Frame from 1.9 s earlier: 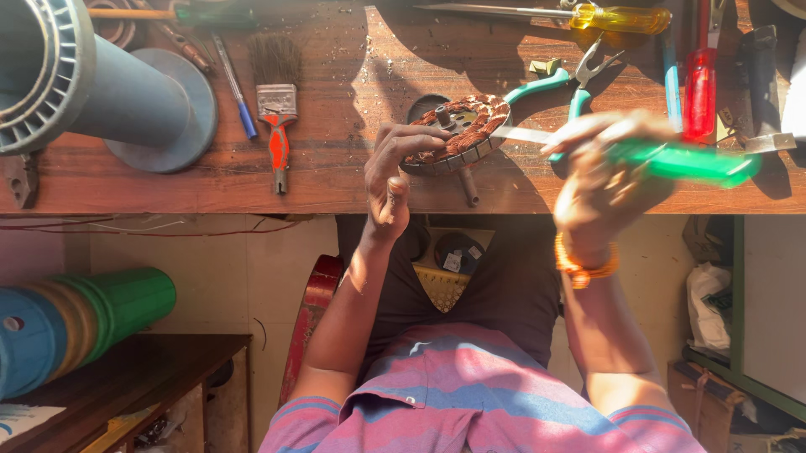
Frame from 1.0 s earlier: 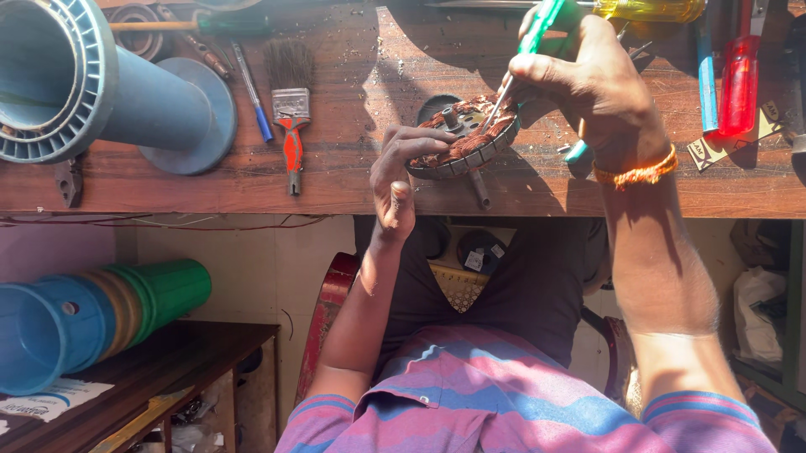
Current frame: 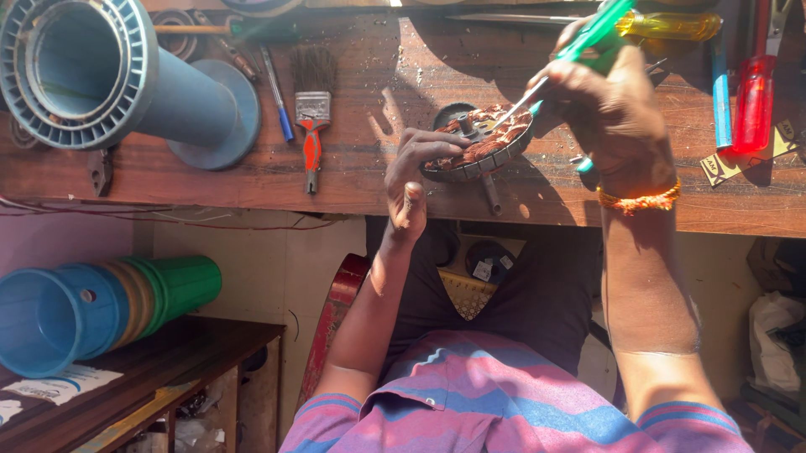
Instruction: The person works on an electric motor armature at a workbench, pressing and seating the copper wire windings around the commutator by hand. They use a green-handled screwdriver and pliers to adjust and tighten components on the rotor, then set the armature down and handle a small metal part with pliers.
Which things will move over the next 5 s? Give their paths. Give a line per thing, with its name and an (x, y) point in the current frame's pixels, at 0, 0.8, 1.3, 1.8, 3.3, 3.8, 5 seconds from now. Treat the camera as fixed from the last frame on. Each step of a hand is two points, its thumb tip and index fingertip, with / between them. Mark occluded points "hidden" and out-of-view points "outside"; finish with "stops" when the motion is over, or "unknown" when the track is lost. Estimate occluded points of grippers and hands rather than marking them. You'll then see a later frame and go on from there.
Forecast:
copper-wound motor armature with shaft: (479, 142) (473, 144) (471, 143) (478, 131) (498, 134) stops
green-handled screwdriver: (574, 53) (537, 63) (587, 36) (619, 126) (628, 183) (604, 186) (586, 204)
left hand: (413, 188)/(457, 150) (401, 190)/(448, 154) (395, 188)/(442, 153) (481, 181)/(452, 141) (511, 170)/(503, 125) (510, 165)/(501, 125) (514, 156)/(501, 121)
right hand: (561, 69)/(565, 41) (522, 86)/(527, 60) (589, 29)/(577, 38) (558, 128)/(606, 87) (573, 163)/(595, 150) (563, 167)/(582, 162) (548, 171)/(558, 170)

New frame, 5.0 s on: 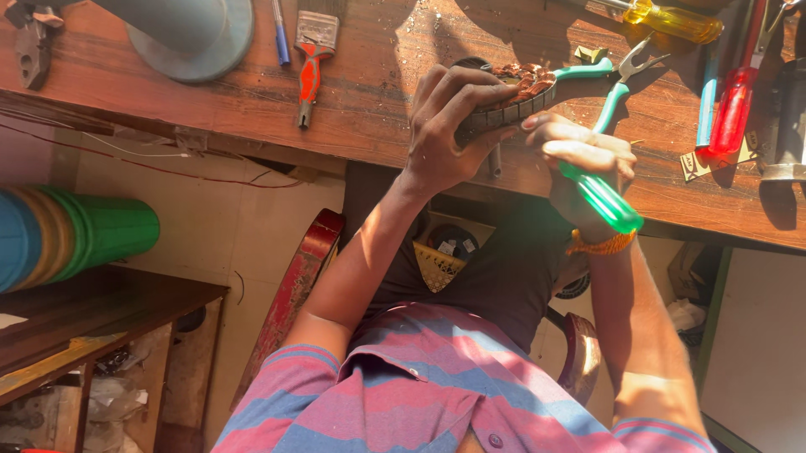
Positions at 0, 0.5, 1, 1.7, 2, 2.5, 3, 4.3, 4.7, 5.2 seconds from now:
copper-wound motor armature with shaft: (508, 101) (515, 96) (517, 93) (503, 94) (491, 95) (473, 92) (476, 91) (487, 58) (495, 48) (495, 48)
green-handled screwdriver: (582, 179) (605, 154) (590, 174) (646, 136) (663, 114) stops
left hand: (511, 128)/(509, 88) (521, 125)/(517, 85) (526, 124)/(522, 84) (488, 127)/(499, 84) (480, 122)/(488, 80) (422, 133)/(427, 125) (463, 129)/(511, 61) (475, 108)/(496, 74) (479, 206)/(508, 191) (481, 200)/(490, 199)
right hand: (544, 146)/(556, 146) (569, 136)/(584, 129) (558, 142)/(571, 134) (657, 145)/(671, 128) (555, 151)/(551, 135) (515, 164)/(503, 163) (555, 169)/(554, 166) (516, 218)/(505, 222) (508, 235)/(494, 239) (481, 219)/(473, 214)

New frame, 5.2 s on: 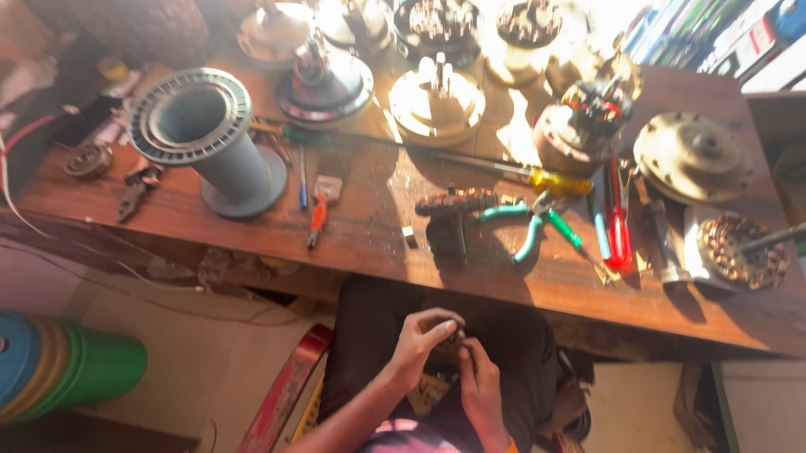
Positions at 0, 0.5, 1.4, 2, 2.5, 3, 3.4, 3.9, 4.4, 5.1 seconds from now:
copper-wound motor armature with shaft: (457, 203) (457, 203) (426, 225) (419, 224) (419, 224) (419, 224) (406, 230) (468, 227) stops
thin copper wire strand: hidden (494, 334) hidden hidden (556, 288) (471, 275) (405, 264) hidden hidden hidden
left hand: (457, 321)/(466, 320) (436, 328)/(445, 319) (440, 292)/(436, 274) (459, 319)/(461, 289) (445, 276)/(446, 266) (427, 273)/(429, 265) (426, 283)/(427, 276) (437, 331)/(459, 338) (469, 365)/(486, 370) (457, 276)/(464, 269)
right hand: (459, 339)/(452, 336) (560, 330)/(555, 330) (468, 200)/(471, 200) (495, 165)/(494, 166) (575, 165)/(582, 169) (564, 229)/(583, 215) (438, 227)/(429, 209) (492, 230)/(503, 213) (539, 278)/(533, 261) (507, 327)/(504, 319)

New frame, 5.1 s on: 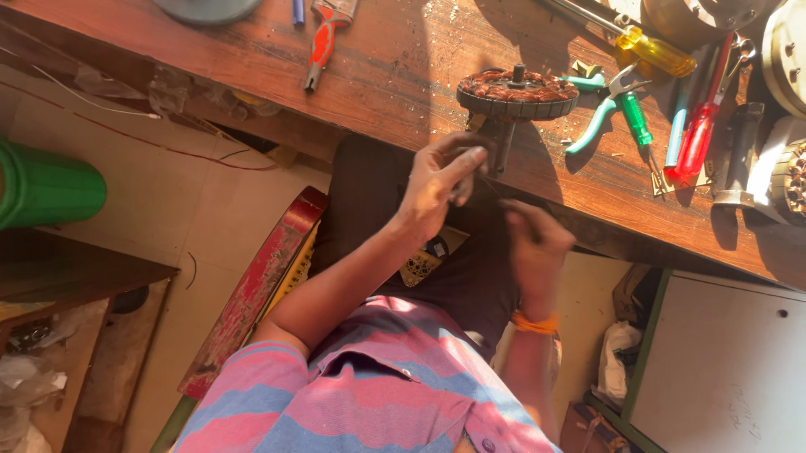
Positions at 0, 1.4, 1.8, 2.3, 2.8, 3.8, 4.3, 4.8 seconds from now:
left hand: (480, 151)/(489, 143) (501, 197)/(503, 172) (481, 175)/(479, 140) (488, 193)/(498, 179) (479, 184)/(487, 158) (482, 198)/(490, 175) (475, 194)/(484, 189) (475, 199)/(482, 189)
right hand: (516, 213)/(514, 204) (537, 69)/(549, 64) (564, 60)/(569, 55) (550, 66)/(556, 56) (558, 112)/(567, 101) (541, 149)/(545, 137) (530, 153)/(528, 137) (538, 176)/(534, 169)

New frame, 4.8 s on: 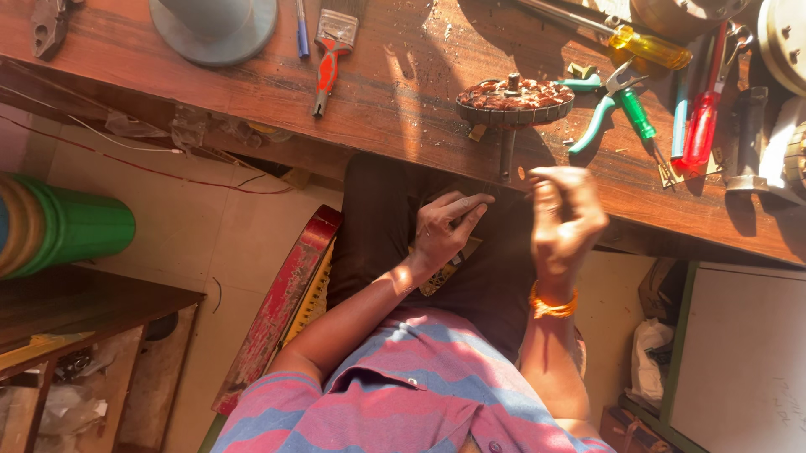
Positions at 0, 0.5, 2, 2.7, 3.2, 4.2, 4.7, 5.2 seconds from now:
thin copper wire strand: hidden hidden hidden (493, 175) (497, 190) hidden hidden (473, 184)
left hand: (485, 206)/(491, 195) (468, 214)/(468, 187) (464, 141)/(471, 132) (462, 149)/(467, 148) (459, 155)/(468, 155) (466, 160)/(473, 159) (471, 154)/(479, 147) (472, 159)/(481, 156)
right hand: (544, 178)/(540, 171) (491, 188)/(491, 183) (509, 149)/(514, 140) (515, 188)/(520, 184) (528, 205)/(529, 205) (451, 211)/(474, 201) (465, 196)/(508, 139) (457, 239)/(452, 221)

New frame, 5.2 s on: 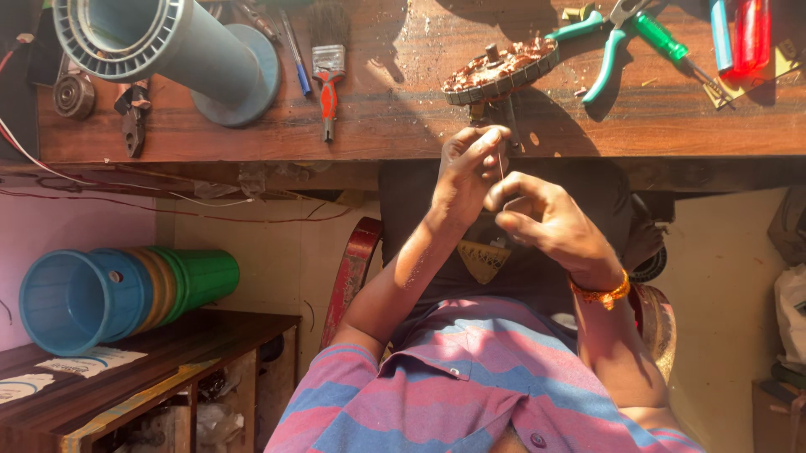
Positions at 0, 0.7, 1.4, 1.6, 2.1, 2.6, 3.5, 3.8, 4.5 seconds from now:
thin copper wire strand: (500, 164) (545, 120) (501, 138) (540, 103) (550, 95) (554, 97) hidden hidden hidden
left hand: (494, 139)/(504, 133) (501, 128)/(514, 124) (500, 108)/(507, 103) (495, 108)/(500, 101) (501, 104)/(509, 98) (514, 102)/(518, 94) (501, 104)/(514, 99) (501, 107)/(512, 101) (498, 103)/(507, 102)
right hand: (492, 221)/(486, 205) (538, 160)/(570, 99) (490, 231)/(479, 175) (544, 149)/(580, 84) (547, 144)/(586, 79) (558, 142)/(590, 80) (528, 182)/(540, 128) (515, 198)/(518, 180) (508, 177)/(507, 133)

